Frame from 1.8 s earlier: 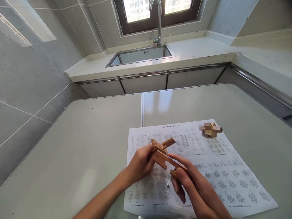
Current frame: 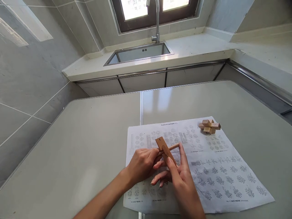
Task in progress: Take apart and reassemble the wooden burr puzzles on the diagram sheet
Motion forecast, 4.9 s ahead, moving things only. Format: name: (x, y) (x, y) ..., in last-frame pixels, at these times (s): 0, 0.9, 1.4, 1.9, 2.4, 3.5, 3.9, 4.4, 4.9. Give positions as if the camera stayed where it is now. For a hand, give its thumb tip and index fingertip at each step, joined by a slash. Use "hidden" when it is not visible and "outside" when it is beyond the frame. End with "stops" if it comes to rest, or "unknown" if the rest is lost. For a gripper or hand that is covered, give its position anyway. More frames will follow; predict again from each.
brown flat-slat wooden cross puzzle: (166, 151) (167, 152) (167, 152) (179, 142) (191, 125) (189, 123) stops
left hand: (157, 157)/(159, 160) (160, 156)/(161, 159) (158, 157)/(159, 162) (159, 155)/(160, 156) (158, 156)/(159, 158) (137, 132)/(136, 137) (130, 130)/(120, 137) stops
right hand: (165, 155)/(178, 145) (168, 155)/(163, 162) (171, 156)/(165, 162) (184, 144)/(176, 152) (193, 128)/(195, 131) (167, 141)/(168, 148) (165, 139)/(169, 147) (164, 142)/(174, 148) (165, 142)/(176, 149)

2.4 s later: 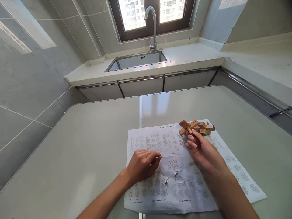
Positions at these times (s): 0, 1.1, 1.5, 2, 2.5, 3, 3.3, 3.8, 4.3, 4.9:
left hand: (158, 157)/(159, 160) (137, 134)/(137, 139) (131, 133)/(121, 140) stops
right hand: (190, 130)/(192, 133) (166, 142)/(167, 149) (164, 141)/(168, 148) (164, 144)/(173, 150) stops

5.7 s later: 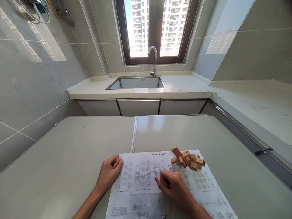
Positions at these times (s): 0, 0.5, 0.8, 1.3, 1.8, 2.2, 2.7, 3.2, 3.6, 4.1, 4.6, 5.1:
light wooden notched-block burr puzzle: (196, 162) (196, 162) (196, 162) (196, 162) (196, 162) (197, 157) (200, 155) (194, 165) (155, 181) (153, 179) stops
left hand: (122, 160)/(112, 167) (123, 159)/(113, 166) (124, 159)/(113, 166) (124, 158)/(114, 165) (125, 158)/(114, 165) (125, 158)/(114, 165) (125, 158)/(114, 165) (135, 165)/(124, 174) (150, 202)/(168, 179) (162, 197)/(154, 176) (156, 198)/(155, 169) (160, 197)/(153, 169)
right hand: (157, 178)/(169, 186) (176, 163)/(182, 177) (179, 163)/(185, 179) (193, 162)/(201, 181) (196, 158)/(201, 175) (199, 157)/(195, 164) (201, 158)/(196, 161) (192, 172)/(188, 187) (162, 191)/(165, 209) (165, 175)/(168, 194) (158, 182)/(157, 193) (157, 185)/(157, 188)

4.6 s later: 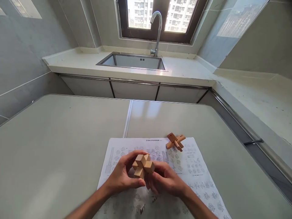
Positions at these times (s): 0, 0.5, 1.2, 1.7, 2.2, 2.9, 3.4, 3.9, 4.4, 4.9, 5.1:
light wooden notched-block burr puzzle: (143, 166) (143, 165) (142, 164) (143, 164) (146, 172) (139, 155) (137, 156) (138, 158) (138, 159) (134, 160) (132, 159)
left hand: (146, 187)/(147, 156) (149, 185)/(144, 157) (150, 176)/(143, 154) (150, 176)/(145, 153) (154, 190)/(151, 159) (139, 160)/(138, 143) (134, 158)/(133, 139) (136, 167)/(138, 148) (139, 167)/(144, 149) (138, 166)/(143, 149) (138, 164)/(142, 149)
right hand: (149, 171)/(146, 181) (147, 172)/(147, 175) (147, 169)/(150, 174) (146, 175)/(143, 159) (156, 177)/(143, 159) (145, 168)/(145, 151) (146, 168)/(145, 150) (144, 169)/(143, 149) (146, 166)/(142, 149) (146, 163)/(139, 157) (146, 165)/(137, 159)

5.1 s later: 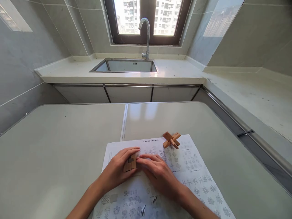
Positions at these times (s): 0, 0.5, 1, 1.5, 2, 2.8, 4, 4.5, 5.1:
brown flat-slat wooden cross puzzle: (172, 141) (172, 141) (172, 141) (172, 141) (172, 141) (172, 141) (172, 141) (171, 139) (162, 144)
light wooden notched-block burr puzzle: (131, 162) (117, 153) (112, 153) stops
left hand: (137, 166)/(140, 151) (123, 152)/(125, 142) (143, 177)/(151, 157) (139, 171)/(149, 157) (134, 165)/(141, 157) (131, 170)/(113, 176) (108, 208)/(100, 183) (109, 204)/(101, 182) (117, 196)/(106, 182)
right hand: (144, 166)/(135, 162) (145, 167)/(136, 165) (145, 166)/(138, 168) (144, 168)/(137, 169) (143, 165)/(135, 167) (148, 164)/(146, 169) (178, 144)/(168, 148) (175, 141)/(172, 148) (166, 151)/(168, 161)

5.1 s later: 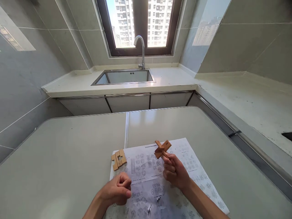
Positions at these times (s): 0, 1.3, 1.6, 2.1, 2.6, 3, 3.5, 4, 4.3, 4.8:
brown flat-slat wooden cross puzzle: (162, 150) (152, 170) (151, 169) (153, 172) (152, 174) (156, 179) (155, 179) (151, 172) stops
left hand: (128, 197)/(117, 187) (158, 191)/(150, 158) (158, 190)/(150, 157) (160, 193)/(151, 159) (160, 190)/(147, 160) (158, 184)/(155, 168) (155, 179)/(154, 166) (155, 176)/(147, 159) (154, 176)/(149, 159) (155, 176)/(150, 160)
right hand: (167, 155)/(170, 164) (158, 170)/(163, 180) (158, 169)/(163, 179) (160, 174)/(167, 181) (162, 166)/(161, 180) (163, 168)/(173, 184) (159, 174)/(170, 184) (161, 169)/(166, 167) (152, 190)/(156, 158) (151, 190)/(153, 161)

